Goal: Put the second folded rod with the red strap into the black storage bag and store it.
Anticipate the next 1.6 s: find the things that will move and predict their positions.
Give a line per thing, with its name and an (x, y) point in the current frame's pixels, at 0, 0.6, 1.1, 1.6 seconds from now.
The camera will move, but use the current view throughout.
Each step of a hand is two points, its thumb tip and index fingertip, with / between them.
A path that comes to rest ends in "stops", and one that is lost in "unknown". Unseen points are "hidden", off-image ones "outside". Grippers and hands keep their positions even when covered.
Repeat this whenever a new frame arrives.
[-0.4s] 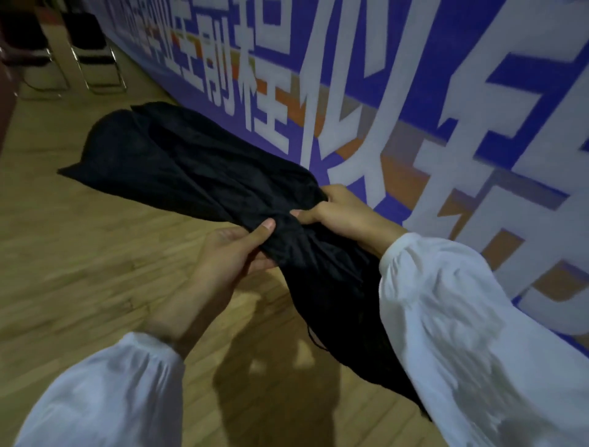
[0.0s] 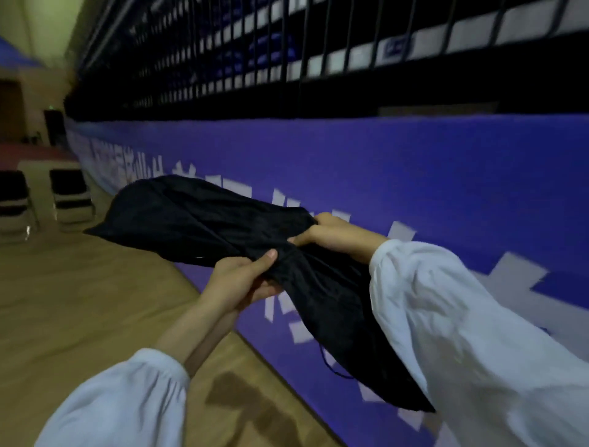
long black drawstring storage bag: (271, 241) (425, 105) (432, 88) (415, 96)
left hand: (278, 253)/(283, 264) (435, 114)/(436, 115) (440, 98)/(428, 107) (425, 109)/(418, 113)
right hand: (288, 239)/(293, 238) (440, 104)/(437, 98) (445, 92)/(443, 86) (427, 99)/(425, 100)

